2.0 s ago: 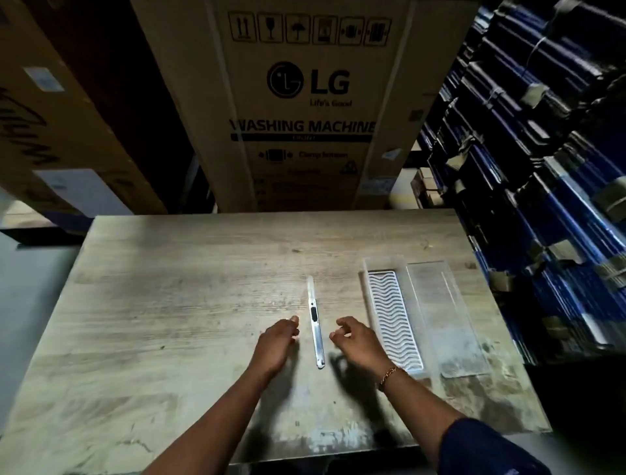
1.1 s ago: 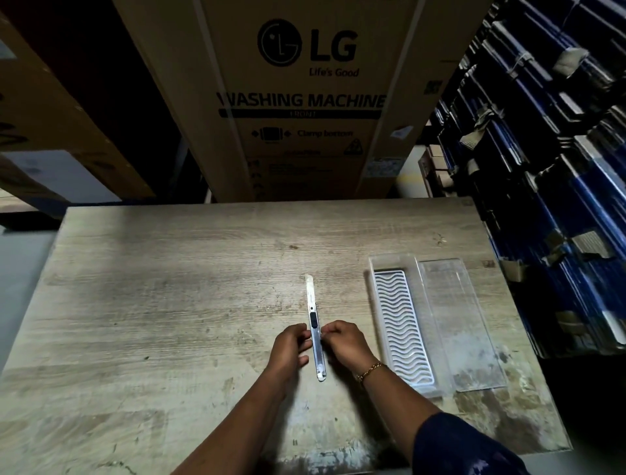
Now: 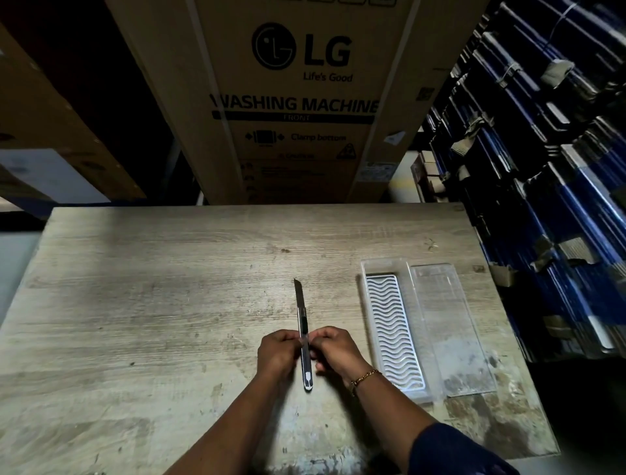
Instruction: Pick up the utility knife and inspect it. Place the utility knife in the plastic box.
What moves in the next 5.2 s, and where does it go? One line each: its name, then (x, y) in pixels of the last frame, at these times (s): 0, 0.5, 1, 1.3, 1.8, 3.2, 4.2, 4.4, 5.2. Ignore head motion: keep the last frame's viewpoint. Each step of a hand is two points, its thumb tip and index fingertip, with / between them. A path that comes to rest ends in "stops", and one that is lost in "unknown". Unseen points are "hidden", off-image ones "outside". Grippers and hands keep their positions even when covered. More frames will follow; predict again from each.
silver utility knife: (304, 342) (308, 320) (310, 272) (311, 262) (304, 262) (306, 262) (396, 328) (403, 335) (393, 336)
left hand: (303, 345)/(304, 343) (304, 320)/(307, 317) (305, 273)/(310, 266) (305, 262)/(312, 254) (300, 259)/(306, 247) (298, 257)/(302, 246) (391, 312)/(402, 318) (401, 315)/(409, 328) (397, 304)/(415, 322)
right hand: (308, 342)/(306, 342) (310, 295)/(307, 302) (309, 242)/(305, 250) (310, 227)/(306, 235) (303, 237)/(298, 236) (313, 278)/(307, 274) (404, 330)/(399, 328) (410, 338)/(405, 334) (402, 341)/(392, 337)

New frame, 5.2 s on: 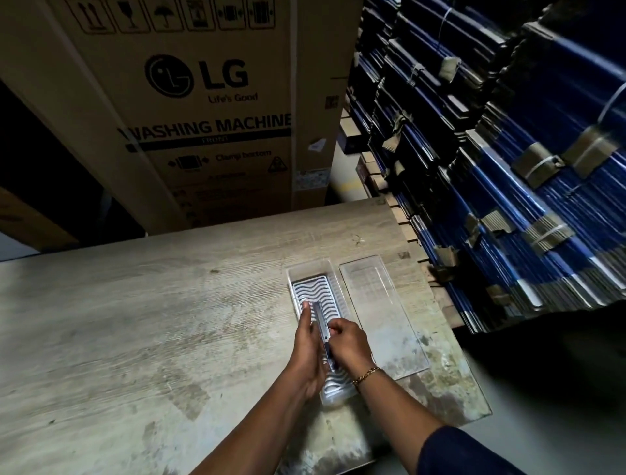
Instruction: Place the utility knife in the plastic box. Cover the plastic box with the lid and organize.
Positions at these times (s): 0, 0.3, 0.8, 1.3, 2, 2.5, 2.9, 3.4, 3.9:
left hand: (313, 303)/(339, 318) (315, 300)/(337, 321) (317, 304)/(351, 320) (313, 305)/(349, 322) (316, 303)/(352, 322) (315, 305)/(345, 319) (333, 322)/(344, 338) (387, 357)/(395, 365) (400, 362)/(388, 367)
right hand: (331, 339)/(323, 336) (328, 336)/(327, 342) (330, 333)/(330, 337) (329, 333)/(330, 337) (330, 333)/(329, 338) (333, 334)/(337, 343) (351, 342)/(345, 343) (413, 357)/(406, 354) (437, 363)/(430, 357)

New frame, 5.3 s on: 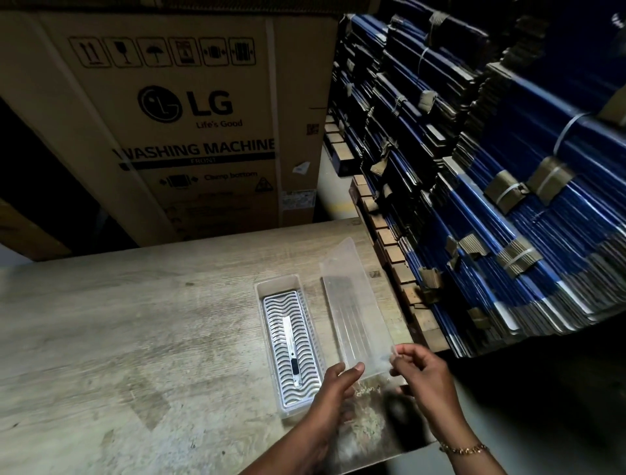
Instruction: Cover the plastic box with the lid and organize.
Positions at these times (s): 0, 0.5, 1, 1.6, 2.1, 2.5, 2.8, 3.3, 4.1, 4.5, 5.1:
clear plastic lid: (356, 309) (309, 305) (294, 312) (291, 333) (299, 331) (296, 336) (296, 339) stops
left hand: (368, 368)/(355, 363) (347, 348)/(344, 348) (320, 369)/(324, 349) (297, 387)/(313, 369) (282, 389)/(283, 379) (279, 392)/(284, 386) (281, 397)/(283, 392) (280, 399)/(274, 399) (281, 401)/(272, 406) (282, 402)/(271, 406) (283, 385)/(266, 324)
right hand: (391, 361)/(391, 355) (337, 380)/(342, 372) (306, 406)/(303, 386) (326, 374)/(320, 362) (331, 369)/(327, 357) (327, 372)/(319, 361) (328, 371)/(321, 363) (331, 372)/(326, 366) (330, 376)/(326, 372) (330, 377)/(325, 374) (323, 358)/(308, 313)

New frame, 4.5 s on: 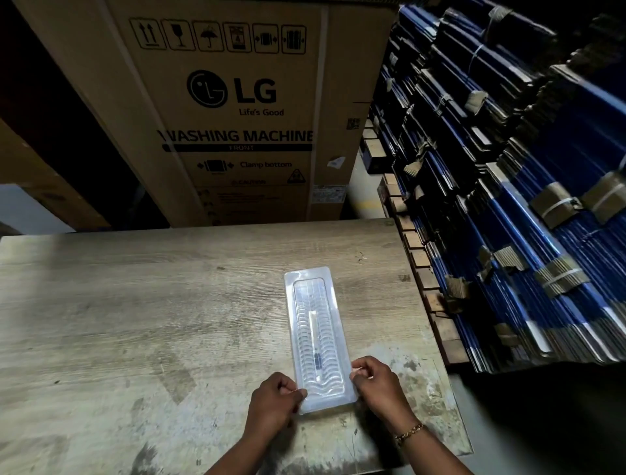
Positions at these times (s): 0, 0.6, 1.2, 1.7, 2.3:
left hand: (305, 395)/(294, 398) (307, 378)/(294, 316) (305, 370)/(295, 305) (296, 356)/(291, 283) (297, 354)/(291, 282)
right hand: (354, 377)/(350, 373) (348, 357)/(337, 310) (339, 350)/(331, 300) (345, 347)/(323, 274) (343, 346)/(323, 274)

